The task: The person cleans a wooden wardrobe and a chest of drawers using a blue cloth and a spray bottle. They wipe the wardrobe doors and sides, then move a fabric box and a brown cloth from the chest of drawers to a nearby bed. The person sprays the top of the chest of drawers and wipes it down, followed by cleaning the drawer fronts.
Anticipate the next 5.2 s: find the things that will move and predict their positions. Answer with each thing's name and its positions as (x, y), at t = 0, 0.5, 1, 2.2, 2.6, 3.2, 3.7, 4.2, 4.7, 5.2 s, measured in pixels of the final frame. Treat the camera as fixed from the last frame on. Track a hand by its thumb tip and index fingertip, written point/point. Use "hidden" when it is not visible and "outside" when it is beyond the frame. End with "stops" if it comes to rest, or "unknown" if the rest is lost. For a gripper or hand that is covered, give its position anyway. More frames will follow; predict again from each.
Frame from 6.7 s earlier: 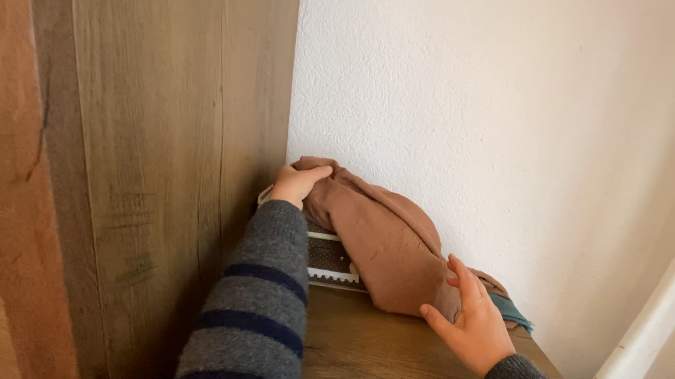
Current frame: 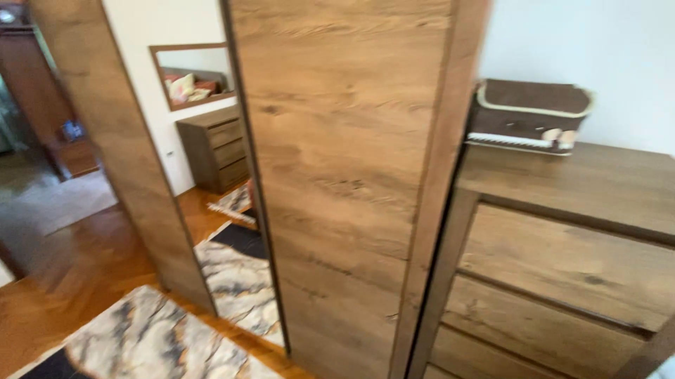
brown polka-dot fabric box: (527, 116) (527, 116) (527, 116) (528, 147) (533, 151) (544, 159) (560, 163) (587, 184) (608, 192) (600, 196)

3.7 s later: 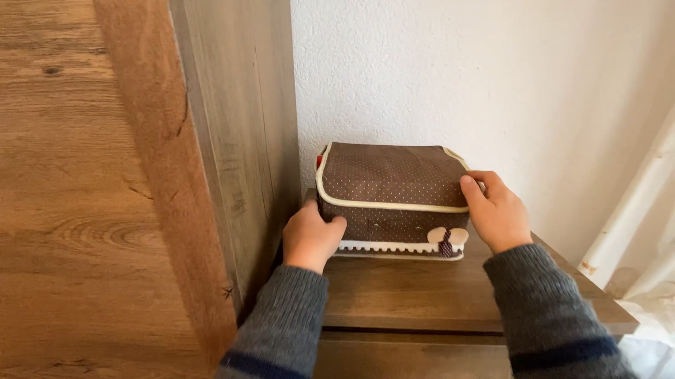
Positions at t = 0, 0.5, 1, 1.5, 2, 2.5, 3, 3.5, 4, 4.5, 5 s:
brown polka-dot fabric box: (392, 200) (426, 244) (453, 248) (447, 254) (484, 308) outside hidden hidden hidden hidden hidden
left hand: (337, 220)/(318, 209) (334, 274)/(331, 263) (310, 238)/(314, 230) (309, 241)/(346, 233) (296, 323)/(346, 287) outside unknown
right hand: (463, 178)/(466, 178) (553, 237)/(546, 229) (627, 238)/(569, 223) (566, 263)/(533, 253) (619, 327)/(584, 300) outside/(604, 363) unknown

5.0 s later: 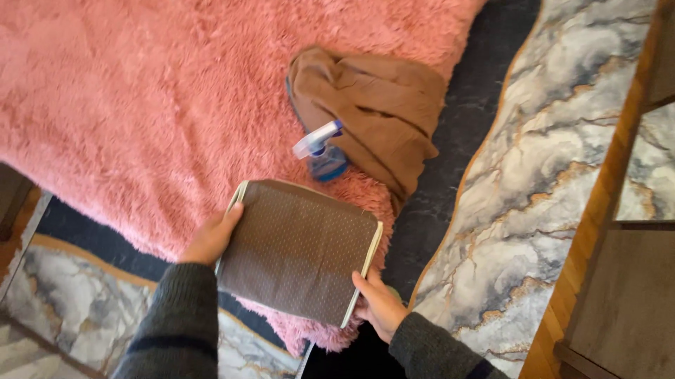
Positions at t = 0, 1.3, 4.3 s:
brown polka-dot fabric box: (298, 253) (320, 268) hidden
blue spray bottle: (324, 155) (353, 178) hidden
left hand: (240, 205)/(243, 216) (352, 176)/(348, 161) unknown
right hand: (354, 276)/(349, 264) (465, 345)/(456, 332) outside

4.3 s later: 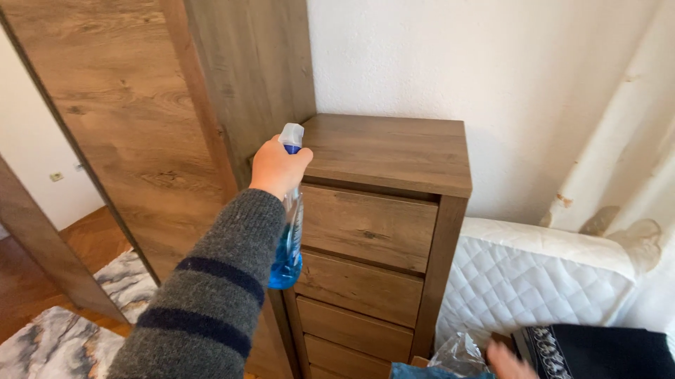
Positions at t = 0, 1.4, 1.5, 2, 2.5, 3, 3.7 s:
blue spray bottle: (288, 216) (380, 196) (375, 195) (326, 198) (382, 247) (369, 300) (263, 343)
left hand: (305, 158)/(294, 152) (395, 145)/(385, 141) (386, 142)/(377, 137) (327, 145)/(316, 141) (401, 201)/(397, 183) (383, 290)/(382, 288) (271, 321)/(271, 304)
right hand: (471, 367)/(482, 332) (461, 222)/(458, 190) (462, 222)/(458, 189) (463, 220)/(459, 188) (465, 221)/(462, 190) (473, 224)/(465, 191) (477, 223)/(471, 192)

